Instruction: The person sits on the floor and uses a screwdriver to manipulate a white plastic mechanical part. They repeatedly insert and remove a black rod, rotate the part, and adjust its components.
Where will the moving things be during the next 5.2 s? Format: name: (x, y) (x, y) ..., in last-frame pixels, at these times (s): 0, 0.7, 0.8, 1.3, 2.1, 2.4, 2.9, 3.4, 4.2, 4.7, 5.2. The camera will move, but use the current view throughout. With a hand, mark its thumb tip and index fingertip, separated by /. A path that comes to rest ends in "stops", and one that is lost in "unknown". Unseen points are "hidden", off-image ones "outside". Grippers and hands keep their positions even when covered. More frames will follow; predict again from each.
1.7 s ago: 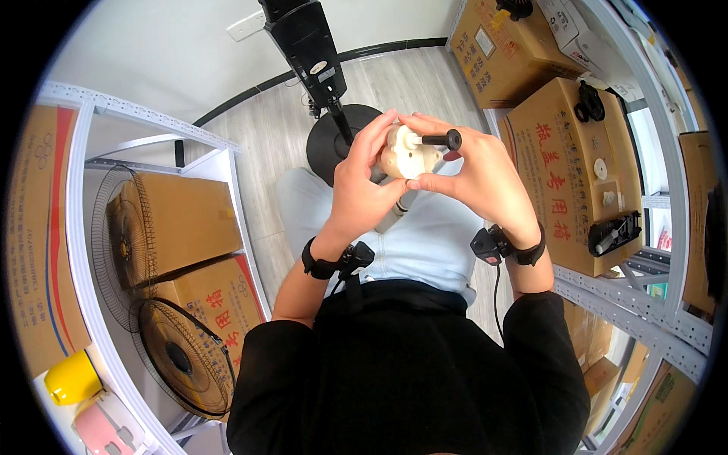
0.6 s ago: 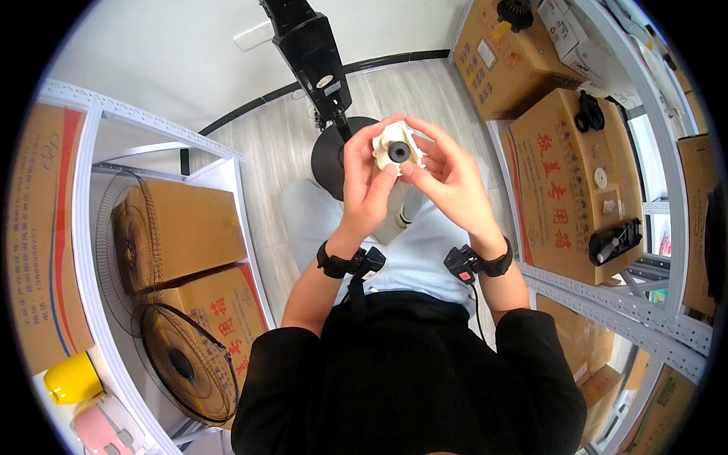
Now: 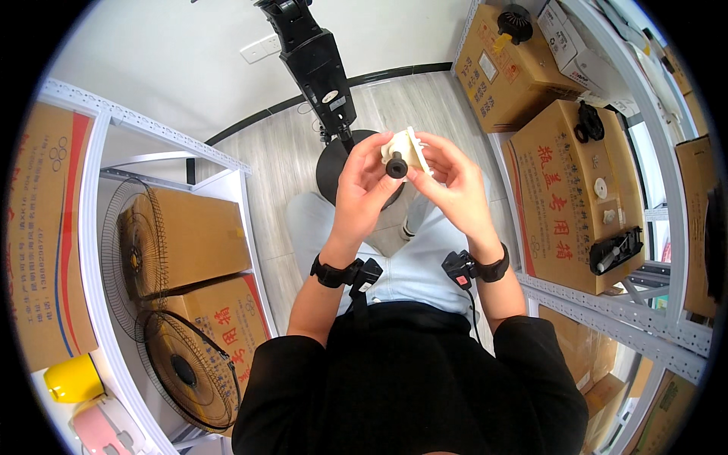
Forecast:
white plastic gearbox with black rod: (404, 154) (368, 140) (367, 140) (370, 145) (373, 149) (380, 149) (379, 147) (377, 148) (344, 158) (325, 172) (328, 169)
left hand: (400, 175)/(387, 134) (341, 149)/(364, 128) (340, 151)/(372, 131) (344, 158)/(379, 134) (359, 155)/(394, 134) (367, 160)/(402, 139) (369, 157)/(402, 138) (363, 157)/(397, 137) (319, 163)/(334, 132) (299, 176)/(307, 142) (302, 173)/(314, 140)
right hand: (411, 174)/(414, 136) (405, 176)/(403, 143) (404, 175)/(404, 146) (404, 177)/(406, 157) (387, 183)/(393, 159) (383, 176)/(392, 154) (384, 175)/(393, 154) (385, 177)/(391, 153) (377, 185)/(372, 160) (364, 191)/(362, 165) (369, 194)/(368, 169)

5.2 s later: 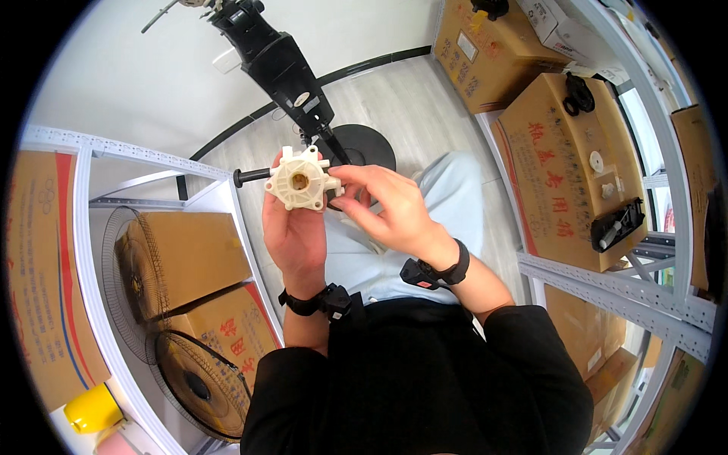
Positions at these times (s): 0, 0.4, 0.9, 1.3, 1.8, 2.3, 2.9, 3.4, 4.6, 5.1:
white plastic gearbox with black rod: (300, 180) (314, 175) (319, 174) (321, 185) (312, 176) (330, 138) (331, 141) (314, 153) (252, 190) (269, 186)
left hand: (273, 188)/(284, 151) (286, 183)/(298, 144) (287, 182)/(298, 145) (294, 192)/(299, 153) (285, 184)/(291, 156) (313, 146)/(312, 130) (312, 149)/(313, 133) (290, 164)/(298, 141) (229, 215)/(229, 186) (238, 211)/(242, 182)
right hand: (346, 200)/(340, 175) (354, 190)/(352, 171) (357, 188)/(357, 163) (357, 191)/(351, 177) (348, 189)/(352, 168) (361, 155)/(367, 130) (363, 137)/(360, 129) (345, 163)/(346, 141) (288, 193)/(280, 179) (300, 197)/(295, 188)

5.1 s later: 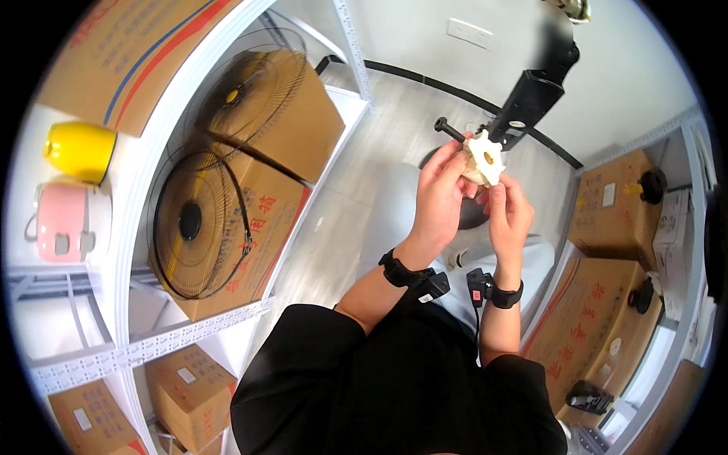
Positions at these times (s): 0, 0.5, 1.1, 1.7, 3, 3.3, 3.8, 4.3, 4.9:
white plastic gearbox with black rod: (483, 159) (542, 181) (579, 221) (550, 206) (549, 204) (550, 203) (553, 206) (562, 217) (563, 221)
left hand: (459, 150)/(473, 136) (531, 169)/(542, 162) (577, 208)/(584, 201) (546, 188)/(557, 180) (542, 184)/(553, 181) (542, 186)/(556, 180) (544, 189)/(557, 186) (558, 200)/(569, 199) (560, 211)/(571, 205)
right hand: (486, 186)/(487, 178) (533, 211)/(549, 203) (567, 244)/(587, 242) (534, 227)/(535, 224) (541, 228)/(537, 220) (536, 229)/(550, 222) (543, 230)/(556, 227) (583, 278)/(588, 270) (579, 394)/(580, 404)

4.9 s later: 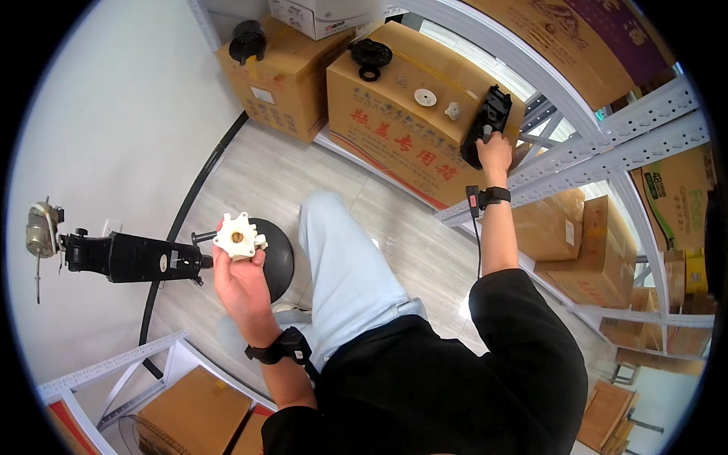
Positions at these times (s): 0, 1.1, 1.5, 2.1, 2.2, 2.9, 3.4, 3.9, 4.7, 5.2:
white plastic gearbox with black rod: (238, 237) (235, 250) (233, 254) (234, 255) (234, 255) (228, 247) (230, 249) (224, 242) (168, 242) (168, 252)
gray and white handled screwdriver: (488, 132) (462, 105) (450, 98) (448, 99) (449, 98) (451, 97) (450, 97) (448, 97) (280, 259) (277, 277)
left hand: (223, 250)/(223, 221) (217, 259)/(218, 231) (216, 265)/(216, 236) unknown
right hand: (481, 139)/(495, 136) (465, 107)/(470, 103) (449, 100)/(453, 99) (449, 102)/(453, 100) (450, 102)/(454, 100) (452, 101)/(456, 96) (450, 101)/(454, 98) (452, 100)/(457, 94) (315, 249)/(296, 235) (316, 268)/(293, 253)

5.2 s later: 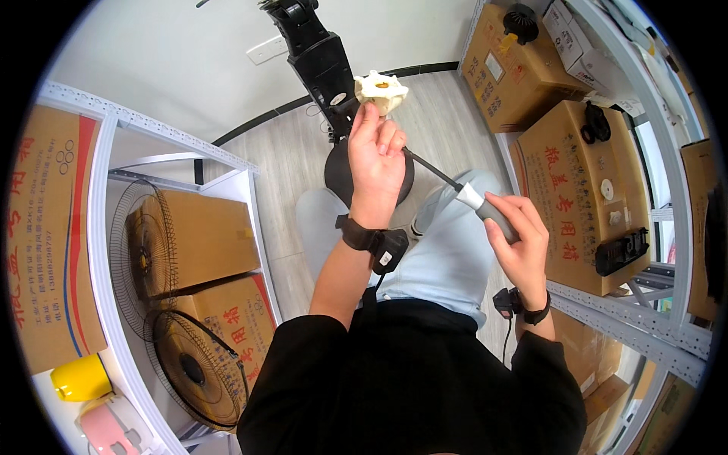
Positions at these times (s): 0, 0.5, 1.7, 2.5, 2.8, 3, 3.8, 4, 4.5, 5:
white plastic gearbox with black rod: (381, 92) (381, 94) (377, 95) (391, 98) (401, 100) (408, 103) (395, 103) (374, 99) (356, 96) (339, 96)
gray and white handled screwdriver: (474, 200) (477, 203) (471, 209) (478, 209) (477, 207) (477, 205) (466, 203) (463, 204) (447, 202) (437, 205)
left hand: (366, 104)/(375, 97) (363, 108)/(379, 97) (360, 110)/(374, 95) (374, 111)/(382, 105) (383, 112)/(389, 106) (391, 114)/(396, 105) (378, 112)/(384, 107) (363, 109)/(370, 102) (346, 109)/(351, 102) (328, 111)/(333, 102)
right hand: (491, 222)/(491, 196) (495, 225)/(496, 198) (492, 234)/(492, 206) (498, 232)/(498, 206) (499, 231)/(499, 204) (498, 229)/(498, 201) (487, 227)/(487, 198) (484, 227)/(484, 199) (468, 225)/(467, 196) (457, 232)/(458, 204)

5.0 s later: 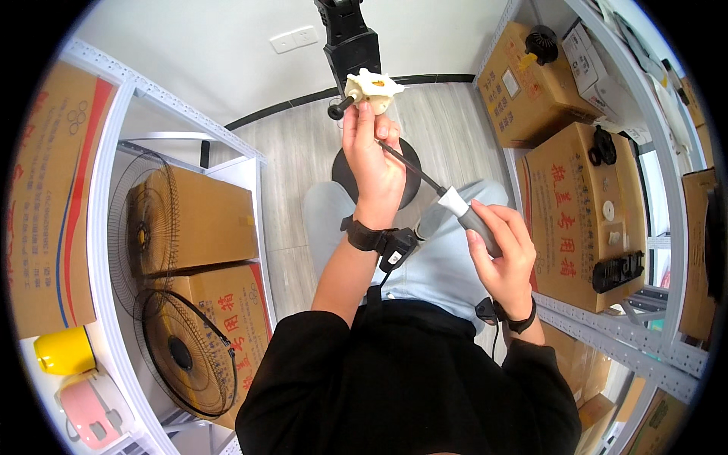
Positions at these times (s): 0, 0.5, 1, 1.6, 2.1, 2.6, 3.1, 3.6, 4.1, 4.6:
white plastic gearbox with black rod: (373, 90) (381, 96) (373, 99) (374, 101) (376, 102) (376, 104) (376, 102) (372, 104) stops
gray and white handled screwdriver: (457, 205) (496, 194) (477, 178) (467, 174) (464, 173) (467, 163) (472, 154) (463, 161) (457, 163) (457, 166)
left hand: (361, 102)/(366, 95) (367, 110)/(371, 100) (379, 115)/(358, 108) (377, 120)/(355, 113) (380, 120)/(355, 98) (381, 123)/(357, 102) (380, 120)/(356, 100) (376, 124)/(354, 102) (371, 125)/(347, 103) (371, 127)/(347, 105)
right hand: (473, 232)/(478, 205) (510, 221)/(512, 196) (491, 208)/(500, 183) (483, 207)/(490, 180) (479, 206)/(487, 180) (489, 192)/(503, 165) (490, 184)/(507, 158) (481, 187)/(492, 162) (475, 189)/(487, 163) (477, 191)/(485, 169)

